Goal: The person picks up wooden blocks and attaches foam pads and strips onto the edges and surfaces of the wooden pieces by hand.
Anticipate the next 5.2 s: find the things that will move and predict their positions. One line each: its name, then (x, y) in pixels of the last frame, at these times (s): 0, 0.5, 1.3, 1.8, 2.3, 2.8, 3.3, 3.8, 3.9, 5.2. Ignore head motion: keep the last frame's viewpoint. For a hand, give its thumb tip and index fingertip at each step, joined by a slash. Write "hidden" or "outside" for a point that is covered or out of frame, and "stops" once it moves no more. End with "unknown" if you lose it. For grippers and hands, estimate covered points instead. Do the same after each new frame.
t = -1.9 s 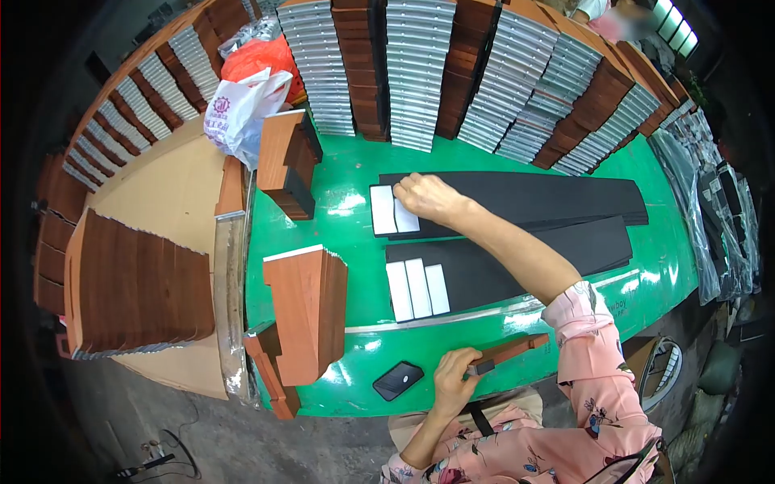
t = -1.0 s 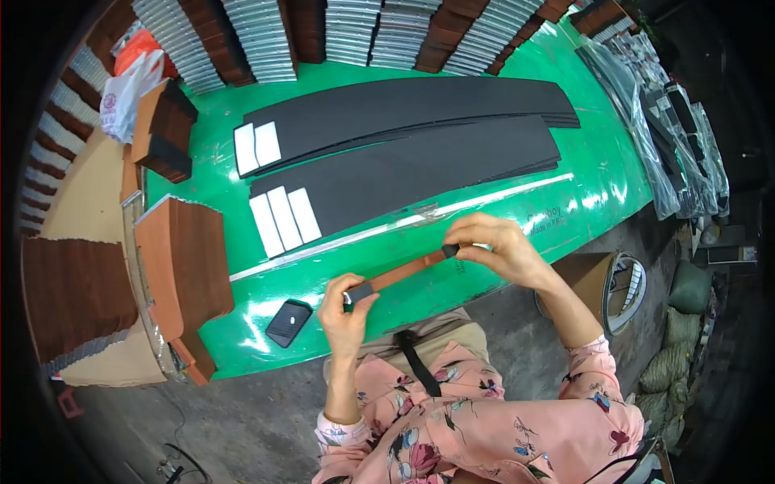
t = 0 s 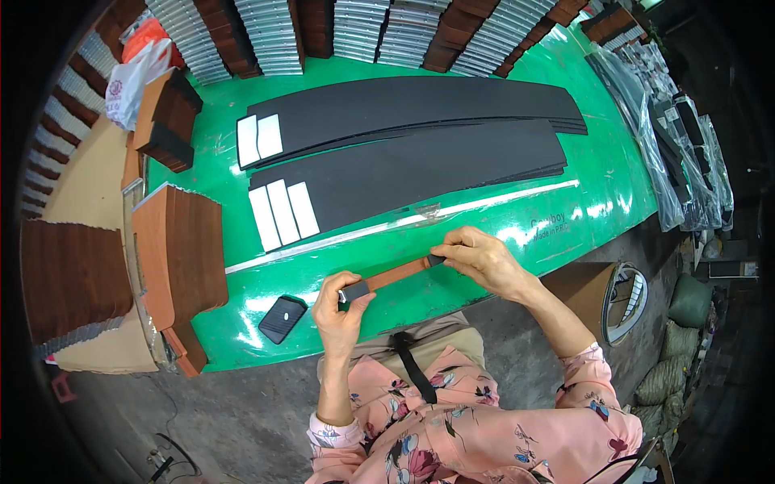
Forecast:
wooden block with metal edge: (392, 276) (392, 276) (392, 277) (391, 276) (394, 274) (393, 273) (393, 274) (392, 276) (395, 275) (394, 247)
small black foam pad: (436, 259) (436, 259) (436, 259) (438, 258) (439, 257) (438, 256) (438, 255) hidden hidden (441, 223)
left hand: (376, 292)/(354, 279) (375, 291)/(354, 279) (375, 292)/(354, 279) (374, 292)/(355, 279) (373, 291)/(353, 279) (374, 290)/(353, 279) (373, 291)/(353, 279) (371, 295)/(355, 282) (371, 294)/(354, 280) (172, 315)/(137, 308)
right hand: (449, 266)/(436, 251) (448, 264)/(436, 250) (449, 266)/(438, 250) (451, 270)/(439, 248) (455, 261)/(450, 244) (455, 259)/(449, 243) (455, 265)/(447, 245) (452, 271)/(431, 262) (449, 274)/(434, 258) (444, 240)/(442, 214)

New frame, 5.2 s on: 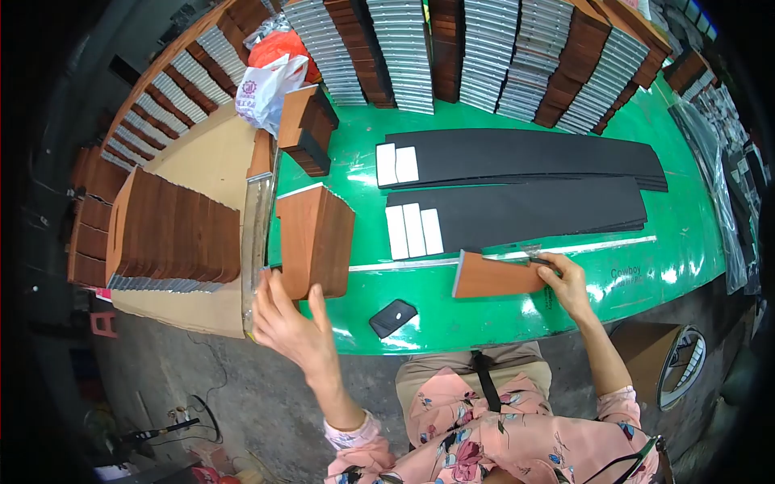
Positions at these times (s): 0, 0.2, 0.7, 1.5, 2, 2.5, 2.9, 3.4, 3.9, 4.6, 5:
wooden block with metal edge: (299, 236) (299, 237) (463, 332) (494, 310) (502, 308) (503, 307) (487, 310) (501, 304) stops
black foam strip piece: hidden hidden hidden hidden hidden (431, 189) (487, 295) (480, 312) (469, 315) stops
left hand: (307, 289)/(276, 275) (309, 278)/(280, 256) (482, 378)/(478, 366) (479, 328)/(469, 312) stops
right hand: (540, 275)/(541, 253) (543, 279)/(548, 253) (490, 353)/(466, 334) (514, 286)/(509, 276) (430, 209)/(431, 202) (434, 187)/(434, 188) (493, 300)/(485, 288) (487, 322)/(488, 311) (482, 323)/(477, 307) stops

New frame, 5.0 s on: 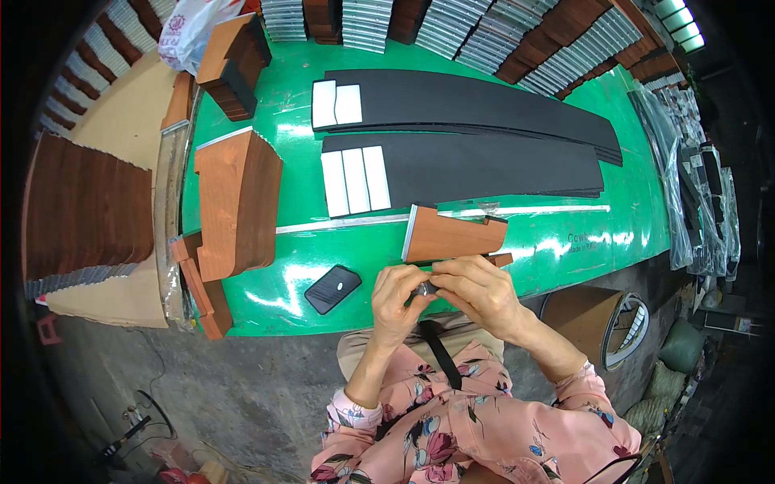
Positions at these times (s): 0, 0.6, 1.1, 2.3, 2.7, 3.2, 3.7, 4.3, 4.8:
wooden block with metal edge: (463, 273) (465, 273) (468, 272) (465, 272) (462, 268) (461, 265) (454, 262) (442, 264) (436, 276)
black foam strip piece: (426, 288) (436, 281) (438, 282) (436, 283) (437, 285) (438, 286) (410, 270) (402, 257) (402, 282)
small black foam pad: hidden hidden hidden hidden (346, 80) (351, 65) (507, 217) (511, 263) (488, 269)
left hand: (435, 293)/(424, 275) (434, 289)/(431, 280) (434, 287)/(434, 281) (427, 291)/(439, 286) (427, 292)/(434, 276) (426, 293)/(430, 277) (409, 284)/(406, 266) (462, 272)/(468, 253) (466, 281)/(472, 272)
right hand: (443, 293)/(439, 277) (455, 291)/(451, 262) (451, 288)/(450, 272) (440, 209)/(427, 204) (349, 88)/(353, 76) (361, 60)/(363, 67) (511, 225)/(503, 212) (512, 274)/(507, 259) (497, 280)/(497, 263)

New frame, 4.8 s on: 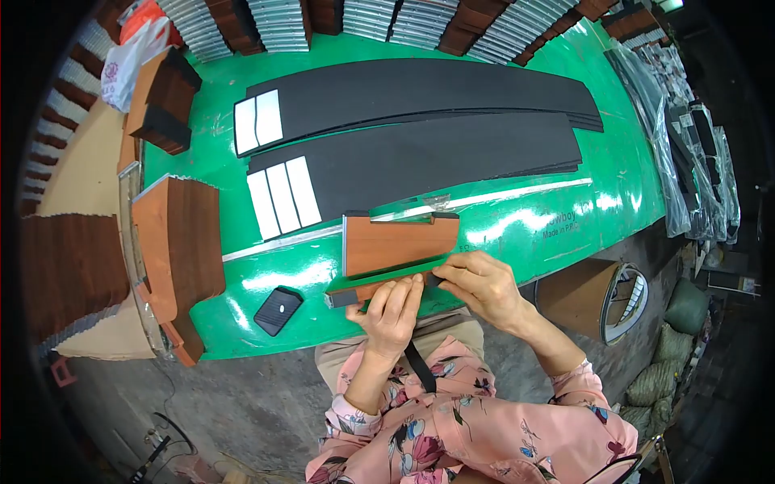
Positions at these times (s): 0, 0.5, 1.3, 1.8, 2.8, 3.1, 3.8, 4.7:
wooden block with metal edge: (380, 288) (381, 289) (381, 289) (380, 289) (380, 284) (380, 278) (390, 256) (387, 259)
wooden block with metal edge: (153, 246) (153, 246) (153, 246) (153, 246) (153, 246) (153, 246) (156, 245) (421, 325)
black foam strip piece: (344, 298) (346, 300) (346, 300) (346, 300) (341, 296) (341, 289) (339, 238) (333, 247)
small black foam pad: (432, 278) (431, 278) (430, 278) (429, 278) (442, 276) (438, 274) (444, 212) (447, 215)
left hand: (415, 289)/(418, 280) (417, 291)/(422, 283) (413, 289)/(420, 285) (412, 289)/(420, 284) (414, 292)/(432, 283) (416, 291)/(430, 278) (176, 300)/(141, 286) (366, 360)/(340, 350)
right hand: (446, 288)/(440, 271) (445, 287)/(438, 270) (443, 286)/(436, 271) (443, 287)/(436, 270) (449, 281)/(447, 267) (444, 276)/(439, 266) (454, 235)/(456, 203) (436, 314)/(417, 310)

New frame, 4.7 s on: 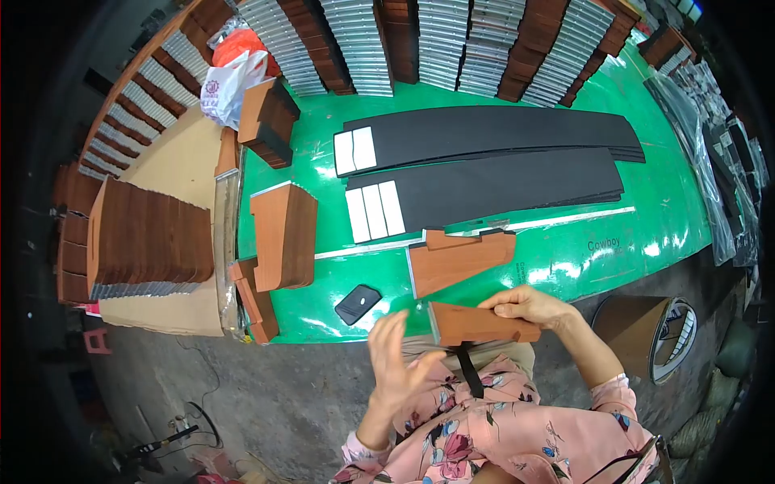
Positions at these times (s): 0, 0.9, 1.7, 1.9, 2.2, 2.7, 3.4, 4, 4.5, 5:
wooden block with metal edge: (478, 324) (480, 292) stops
black foam strip piece: hidden hidden hidden hidden (412, 221) (420, 215) (428, 197) (454, 306) (458, 337) (466, 306)
left hand: (430, 338)/(412, 322) (389, 273)/(381, 260) (404, 231)/(405, 240) (401, 228)/(401, 228) (403, 225)/(401, 221) (410, 224)/(410, 224) (378, 240)/(371, 231) (460, 322)/(451, 299) (470, 360)/(461, 347) (451, 313)/(434, 294)
right hand: (491, 312)/(477, 310) (421, 224)/(407, 202) (420, 202)/(413, 192) (421, 212)/(416, 204) (420, 221)/(416, 209) (418, 230)/(421, 207) (429, 186)/(425, 196) (455, 308)/(442, 303) (469, 363)/(457, 350) (469, 319)/(467, 299)

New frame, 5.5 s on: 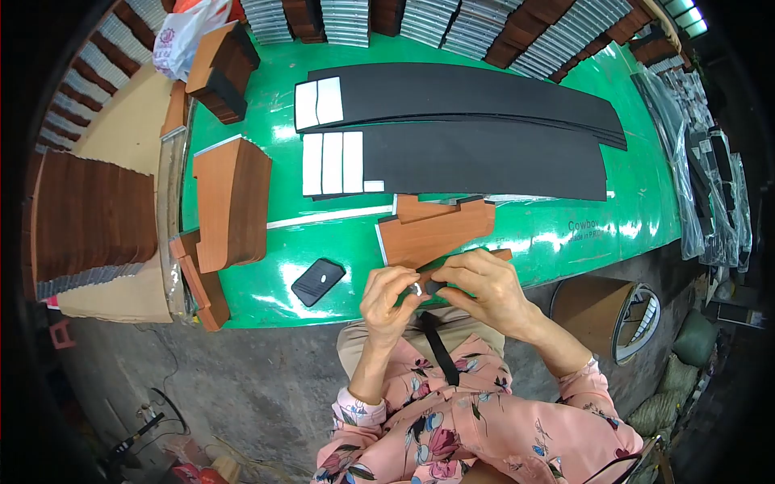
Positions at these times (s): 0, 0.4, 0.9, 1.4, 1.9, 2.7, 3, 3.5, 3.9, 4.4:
left hand: (424, 291)/(414, 277) (425, 291)/(416, 277) (428, 293)/(415, 277) (425, 291)/(415, 277) (427, 289)/(414, 278) (428, 288)/(424, 280) stops
right hand: (446, 295)/(441, 276) (442, 296)/(436, 277) (441, 295)/(436, 277) (441, 295)/(435, 276) (448, 294)/(446, 268) (447, 288)/(445, 272) (448, 288)/(446, 272) (453, 288)/(448, 270) (458, 289)/(444, 278) (375, 112)/(371, 107)

